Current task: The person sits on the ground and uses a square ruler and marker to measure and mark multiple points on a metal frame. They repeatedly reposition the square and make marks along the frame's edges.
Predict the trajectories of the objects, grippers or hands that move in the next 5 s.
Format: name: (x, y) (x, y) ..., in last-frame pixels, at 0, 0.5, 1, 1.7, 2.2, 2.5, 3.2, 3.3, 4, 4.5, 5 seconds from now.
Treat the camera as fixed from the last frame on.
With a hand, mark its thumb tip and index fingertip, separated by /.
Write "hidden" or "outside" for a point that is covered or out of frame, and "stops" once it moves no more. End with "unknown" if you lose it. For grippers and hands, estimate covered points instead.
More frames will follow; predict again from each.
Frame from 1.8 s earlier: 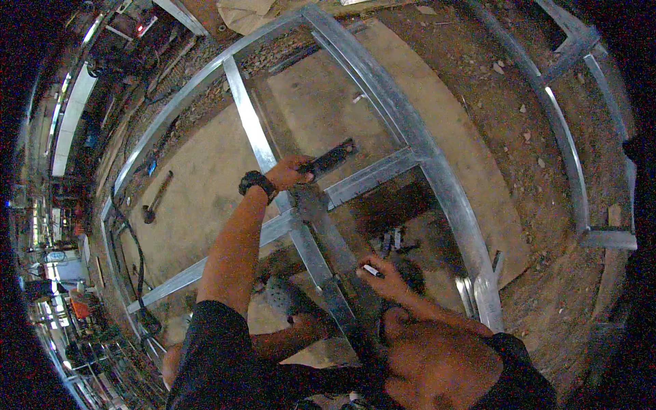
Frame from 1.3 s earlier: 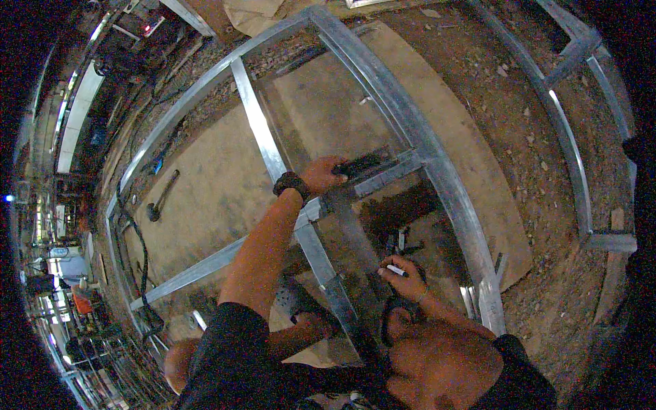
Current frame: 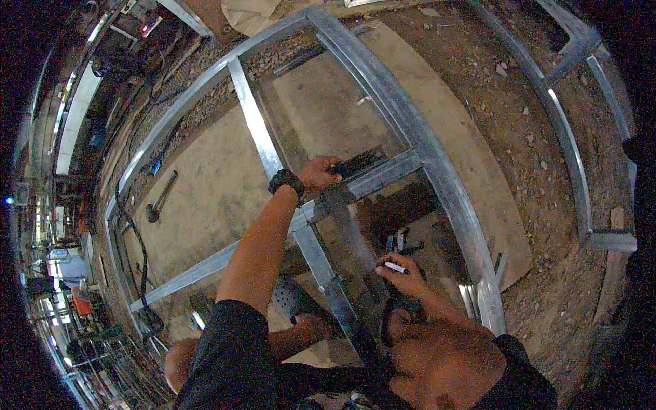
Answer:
metal try square with black handle: (336, 202) (336, 203) (337, 205) (336, 204) (336, 204) (331, 199) (319, 165) (308, 169) (320, 181) (324, 183) (329, 185)
white marker pen: (396, 268) (412, 245) (391, 223) (356, 217) (362, 232) (393, 241) (460, 241) (453, 245) (479, 249) (497, 245) (485, 215)
small black metal latch: (336, 294) (336, 294) (336, 294) (336, 294) (336, 294) (336, 294) (336, 294) (336, 294) (336, 294) (336, 294) (317, 286)
left hand: (340, 180)/(344, 166) (341, 181)/(345, 167) (343, 182)/(348, 168) (341, 180)/(344, 166) (342, 180)/(344, 165) (335, 173)/(337, 162) (289, 165)/(288, 170) (282, 161)/(283, 166) (292, 176)/(280, 178) (288, 180)/(274, 174) (329, 257)/(311, 250)
right hand: (376, 271)/(378, 265) (393, 235)/(392, 228) (375, 220)/(375, 210) (348, 217)/(346, 197) (355, 232)/(351, 213) (382, 247)/(383, 227) (452, 232)/(457, 217) (445, 236)/(446, 221) (475, 244)/(478, 229) (488, 236)/(490, 221) (478, 212)/(477, 196)

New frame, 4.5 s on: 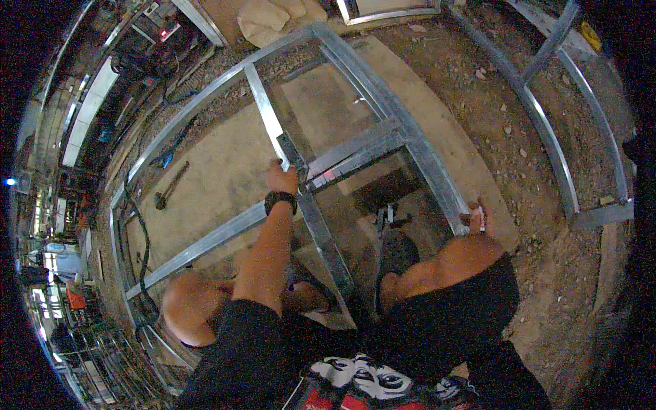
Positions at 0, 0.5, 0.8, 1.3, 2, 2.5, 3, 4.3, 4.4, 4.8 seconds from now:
white marker pen: (482, 218) (466, 188) (478, 179) (407, 194) (387, 183) (390, 183) (385, 182) (402, 190) (407, 190) (419, 186)
small black metal latch: (330, 254) (314, 244) (329, 240) (376, 200) (351, 183) (354, 182) (348, 182) (349, 189) (353, 187) (358, 187)
left hand: (291, 167)/(280, 162) (326, 237)/(309, 231) (337, 229)/(325, 228) (374, 198)/(373, 198) (355, 194)/(358, 193) (358, 195)/(362, 192) (358, 199)/(356, 192) (352, 195)/(355, 195) (357, 194)/(360, 194) (361, 195)/(366, 195)
right hand: (472, 210)/(473, 198) (458, 184)/(457, 173) (456, 178)/(455, 166) (391, 198)/(395, 186) (369, 183)/(375, 176) (372, 181)/(380, 172) (366, 181)/(375, 173) (387, 183)/(394, 177) (392, 182)/(399, 177) (408, 177)/(411, 172)

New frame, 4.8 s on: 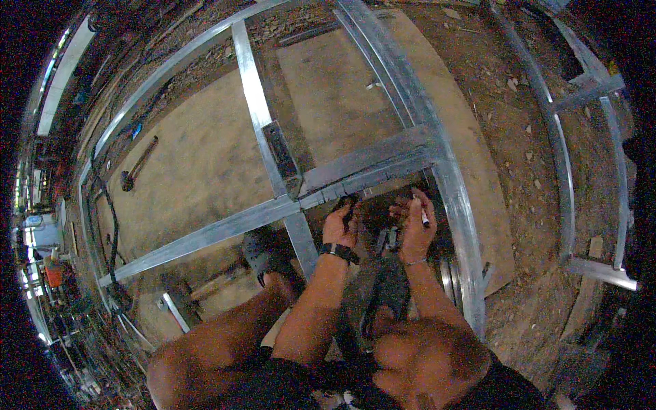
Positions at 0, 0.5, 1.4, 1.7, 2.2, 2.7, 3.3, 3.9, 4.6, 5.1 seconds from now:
white marker pen: (422, 213) (398, 184) (402, 179) (403, 178) (402, 178) (400, 179) (402, 181) stops
left hand: (346, 204)/(351, 203) (334, 207)/(339, 201) (345, 210)/(345, 205) (352, 211)/(348, 205) (348, 212)/(342, 204) (334, 222)/(338, 210) (339, 221)/(343, 209) (343, 217)/(344, 208) (349, 215)/(348, 209) (340, 214)/(341, 205)
right hand: (411, 201)/(414, 192) (373, 187)/(381, 179) (378, 182)/(384, 178) stops

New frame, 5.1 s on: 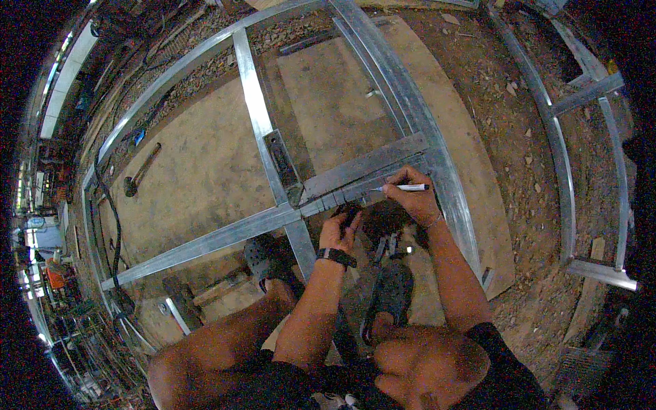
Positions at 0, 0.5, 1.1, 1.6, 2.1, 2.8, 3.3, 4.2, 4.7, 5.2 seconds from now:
white marker pen: (408, 188) (402, 188) (404, 189) (406, 190) (403, 189) (403, 192) (396, 194) (424, 192) (475, 241) (457, 241)
small black metal latch: (351, 211) (345, 211) (347, 212) (350, 211) (346, 211) (348, 212) (344, 213) (349, 226) (367, 198) hidden
left hand: (345, 219)/(347, 210) (342, 220)/(344, 211) (346, 217)/(348, 209) (347, 214)/(351, 204) (343, 218)/(346, 209) (342, 227)/(349, 216) (342, 226)/(347, 214) (353, 227)/(354, 221) (370, 207)/(366, 188) (279, 201)/(301, 177)
right hand: (383, 188)/(391, 186) (380, 189)/(386, 186) (382, 190)/(390, 187) (387, 191)/(395, 189) (379, 190)/(387, 186) (382, 193)/(390, 190) (375, 198)/(383, 192) (400, 186)/(401, 177) (457, 228)/(461, 218) (456, 228)/(463, 219)

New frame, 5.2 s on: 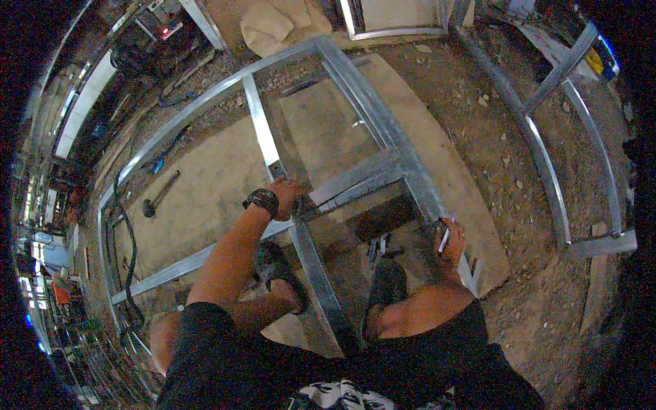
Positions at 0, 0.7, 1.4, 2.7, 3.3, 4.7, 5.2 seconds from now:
metal try square with black handle: (326, 192) (339, 201) (337, 186) (337, 187) (339, 187) (269, 237) (255, 223)
white marker pen: (444, 240) (388, 235) (364, 221) (370, 204) (372, 227) (459, 230) (396, 213)
left hand: (285, 214)/(303, 195) (347, 228)/(331, 214) (339, 229)/(340, 190) (344, 232)/(342, 191) (345, 232)/(343, 192) (304, 254)/(282, 241) (279, 244)/(263, 229)
right hand: (441, 229)/(446, 219) (377, 227)/(374, 224) (346, 216)/(348, 212) (363, 202)/(366, 194) (367, 227)/(368, 216) (462, 232)/(466, 224) (387, 215)/(386, 204)

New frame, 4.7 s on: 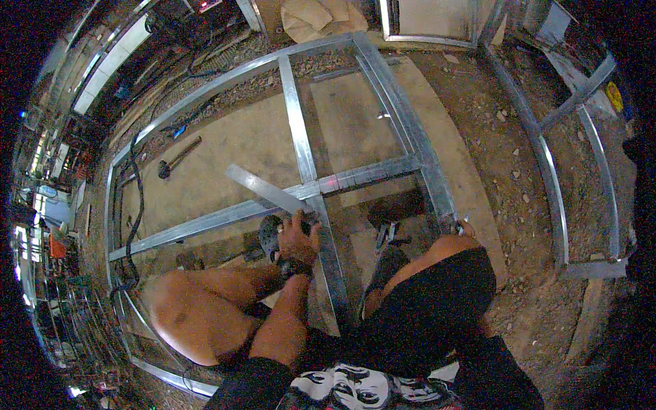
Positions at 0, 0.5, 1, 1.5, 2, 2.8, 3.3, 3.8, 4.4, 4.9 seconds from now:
metal try square with black handle: (287, 202) (273, 192) (276, 189) stops
white marker pen: (460, 228) (407, 198) (372, 183) (377, 180) (374, 179) (372, 179) (381, 170) (381, 169) (370, 177) (379, 174)
left hand: (315, 226)/(296, 212) (290, 217)/(277, 200) (292, 212)/(271, 196) (349, 202)/(345, 187) (350, 202)/(347, 188) (351, 204)/(348, 192) (348, 201)/(342, 186) (350, 202)/(346, 190) (346, 204)/(343, 190) (350, 202)/(339, 183)
right hand: (463, 230)/(468, 224) (399, 200)/(399, 189) (369, 188)/(365, 173) (371, 186)/(370, 172) (372, 183)/(370, 170) (374, 185)/(371, 170) (379, 171)/(378, 157) (378, 173)/(378, 159) (373, 179)/(369, 166) (378, 177)/(376, 164)

